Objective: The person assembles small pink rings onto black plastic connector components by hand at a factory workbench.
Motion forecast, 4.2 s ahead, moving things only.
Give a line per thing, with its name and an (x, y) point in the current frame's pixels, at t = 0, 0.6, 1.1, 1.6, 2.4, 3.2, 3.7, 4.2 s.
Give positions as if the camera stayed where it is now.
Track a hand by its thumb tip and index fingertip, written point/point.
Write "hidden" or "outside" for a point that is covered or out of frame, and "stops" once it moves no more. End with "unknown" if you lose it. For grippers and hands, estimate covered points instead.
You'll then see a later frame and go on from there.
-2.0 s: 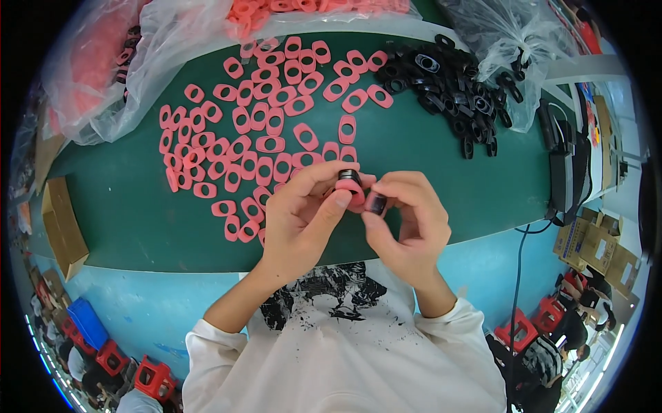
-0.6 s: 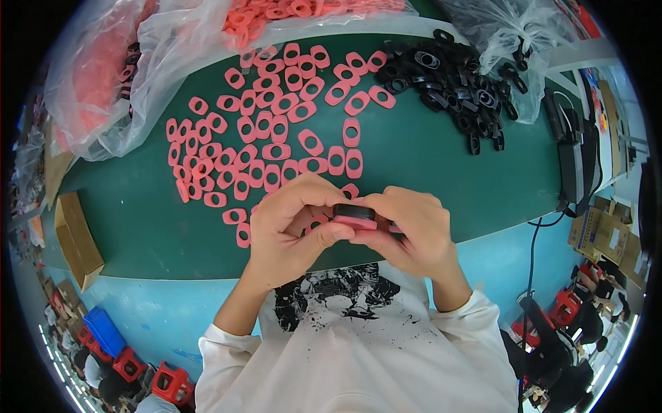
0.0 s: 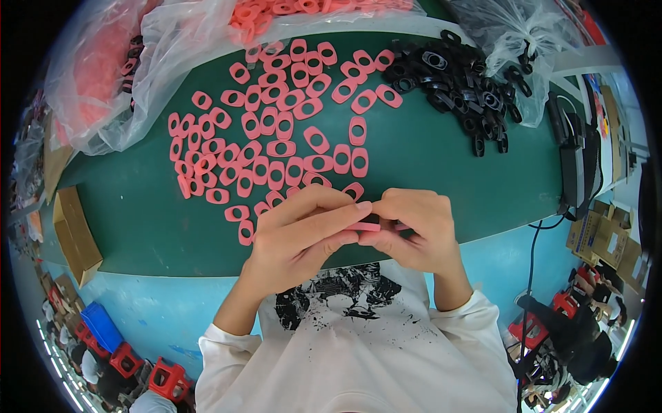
pink and black assembled connector: (363, 222) (361, 217) (361, 230) (364, 230) (361, 220) (298, 200) (303, 206) (96, 84)
pink and black assembled connector: (404, 228) (407, 228) hidden hidden (408, 229) (378, 180) hidden hidden
left hand: (354, 237)/(368, 205) (350, 230)/(359, 199) (347, 248)/(347, 222) (345, 244)/(351, 226) (350, 226)/(355, 203) (304, 207)/(289, 183) (319, 216)/(307, 190) (91, 92)/(91, 74)
right hand: (352, 243)/(363, 212) (363, 226)/(359, 200) (358, 235)/(361, 203) (366, 231)/(375, 214) (356, 228)/(364, 212) (375, 190)/(359, 138) (315, 197)/(300, 124) (467, 152)/(473, 150)

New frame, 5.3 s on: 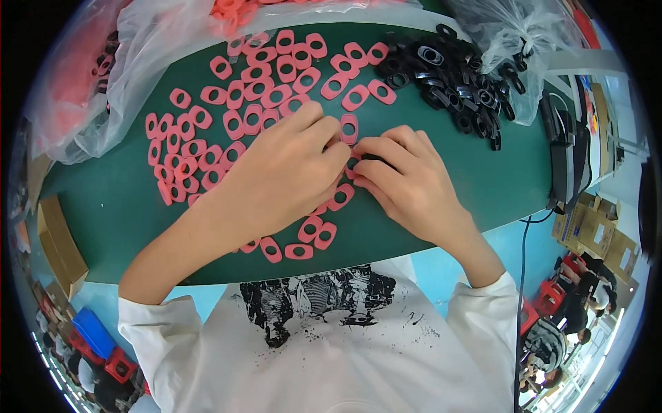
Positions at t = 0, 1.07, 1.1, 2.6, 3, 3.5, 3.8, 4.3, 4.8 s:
black oval connector: hidden (394, 167) (394, 167) (394, 167) (394, 167) (394, 167) (397, 173) (375, 190) (377, 188)
pink oval ring: (353, 166) (373, 149) stops
pink oval ring: (382, 92) (347, 99) (348, 102) (347, 129) stops
pink oval ring: (325, 235) (325, 235) (325, 235) (316, 261) (348, 238) stops
left hand: (325, 169)/(331, 160) (301, 170)/(298, 165) (301, 172)/(299, 166) (304, 219)/(309, 210) (298, 207)/(302, 202) (283, 247)/(290, 237) (288, 266)/(295, 261) (298, 267)/(305, 261) (296, 267)/(294, 262)
right hand: (366, 184)/(362, 169) (367, 106)/(356, 91) (367, 108)/(356, 94) (324, 272)/(321, 263) (314, 269)/(314, 263) (396, 207)/(395, 195) (413, 175)/(411, 157) (406, 191)/(391, 182) (386, 201)/(379, 184)

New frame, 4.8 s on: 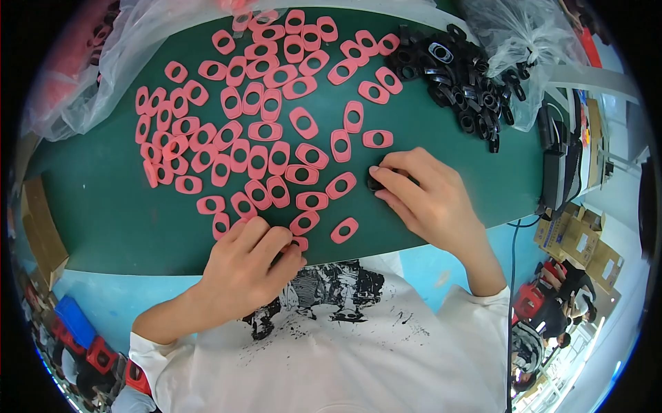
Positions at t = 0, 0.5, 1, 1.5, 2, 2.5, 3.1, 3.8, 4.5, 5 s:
black oval connector: (375, 181) (373, 138) (369, 133) (372, 131) (374, 127) (387, 142) stops
black oval connector: hidden hidden (406, 63) (336, 147) (354, 230) (345, 230) hidden hidden hidden hidden
black oval connector: hidden hidden hidden hidden hidden hidden (424, 110) (426, 120) (403, 82) (407, 89)
left hand: (286, 259)/(286, 253) (337, 119)/(343, 108) (390, 73)/(401, 50) (316, 160)/(335, 134) (330, 247)/(336, 229) (322, 247)/(341, 215) (333, 254)/(349, 235) (329, 262)/(336, 251) (331, 262)/(337, 253) (334, 261)/(340, 251)
right hand: (383, 194)/(379, 177) (378, 152)/(378, 142) (372, 150)/(377, 140) (376, 145)/(381, 136) (377, 140)/(381, 133) (402, 144)/(405, 118) (420, 121)/(419, 100) (427, 135)/(425, 105) (397, 92)/(405, 69) (411, 97)/(402, 73)

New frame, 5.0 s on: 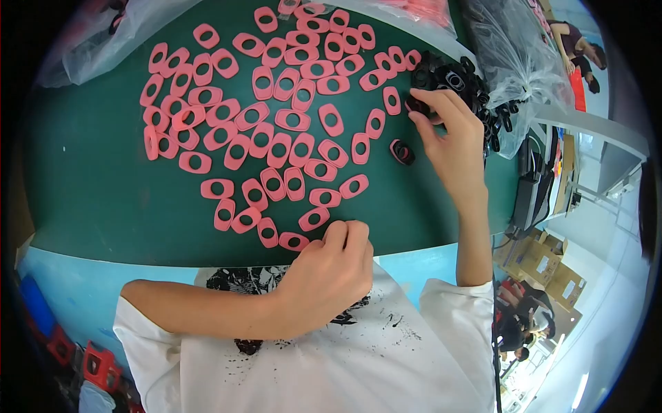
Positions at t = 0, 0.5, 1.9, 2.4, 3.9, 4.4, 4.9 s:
black oval connector: (417, 105) (415, 109) (423, 153) (404, 153) hidden hidden hidden
pink oval ring: (413, 106) (410, 112) (430, 158) hidden hidden hidden hidden
black oval connector: hidden hidden hidden hidden (477, 169) (409, 174) (364, 177)
left hand: (327, 261)/(335, 251) (332, 254)/(337, 245) (340, 234)/(354, 222) (362, 219)/(378, 201) unknown
right hand: (418, 114)/(416, 91) (417, 117)/(415, 99) (414, 161)/(428, 144) (391, 157)/(403, 137) (469, 174)/(480, 163) (399, 191)/(405, 178) (443, 160)/(454, 160)

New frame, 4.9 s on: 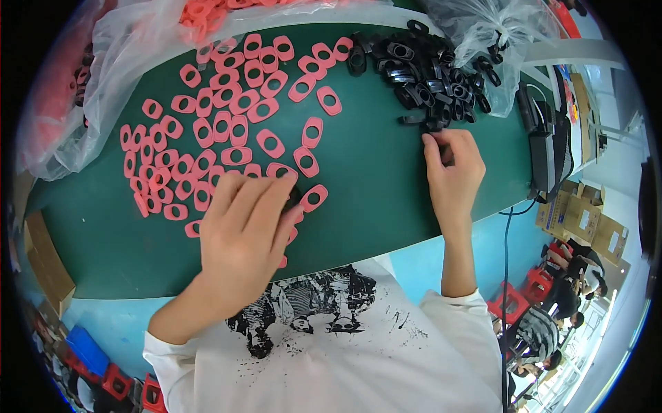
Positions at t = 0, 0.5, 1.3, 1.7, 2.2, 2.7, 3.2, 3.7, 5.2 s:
pink oval ring: (311, 132) (311, 132) (311, 132) (311, 132) (308, 143) (322, 141) (355, 156) (384, 171) (384, 171)
black oval connector: (293, 196) (317, 203) hidden hidden hidden hidden (333, 215) stops
pink oval ring: (313, 198) (316, 206) hidden hidden hidden hidden hidden (330, 216) (330, 216)
black oval connector: (433, 127) (420, 140) (358, 173) (335, 150) (311, 144) (328, 142) (360, 157) (387, 172) (385, 170)
black oval connector: hidden hidden hidden hidden hidden hidden hidden (424, 89) (331, 101)
left hand: (289, 210)/(290, 183) (310, 219)/(311, 194) (317, 228)/(331, 202) (317, 233)/(322, 222) (316, 232)/(323, 216) (321, 230)/(328, 218) (398, 156)/(400, 136) (401, 124)/(402, 110) (316, 97)/(318, 90)
right hand: (425, 141)/(436, 138) (414, 147)/(426, 134) (371, 170)/(361, 155) (354, 158)/(338, 139) (337, 145)/(320, 131) (331, 153)/(337, 133) (354, 163)/(364, 141) (375, 176)/(386, 158) (440, 135)/(451, 125)

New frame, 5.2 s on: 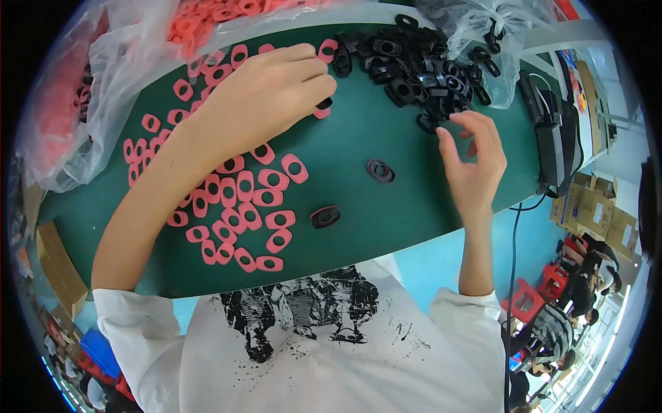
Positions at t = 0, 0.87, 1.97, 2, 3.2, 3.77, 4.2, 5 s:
black oval connector: (324, 102) hidden hidden hidden hidden hidden (284, 89) hidden
pink oval ring: (321, 110) hidden hidden hidden hidden hidden (282, 95) hidden
black oval connector: hidden hidden (328, 151) (320, 156) (330, 147) (408, 124) (371, 106) hidden
left hand: (308, 100)/(309, 92) (320, 115)/(324, 108) (338, 107)/(341, 103) (338, 106)/(340, 103) (336, 105)/(341, 97) (335, 105)/(342, 99) (276, 104)/(288, 94) (328, 228)/(335, 207)
right hand: (441, 131)/(452, 120) (382, 165)/(360, 136) (331, 173)/(327, 157) (330, 173)/(324, 157) (336, 161)/(333, 152) (406, 138)/(408, 112) (370, 113)/(371, 94) (389, 180)/(390, 145)

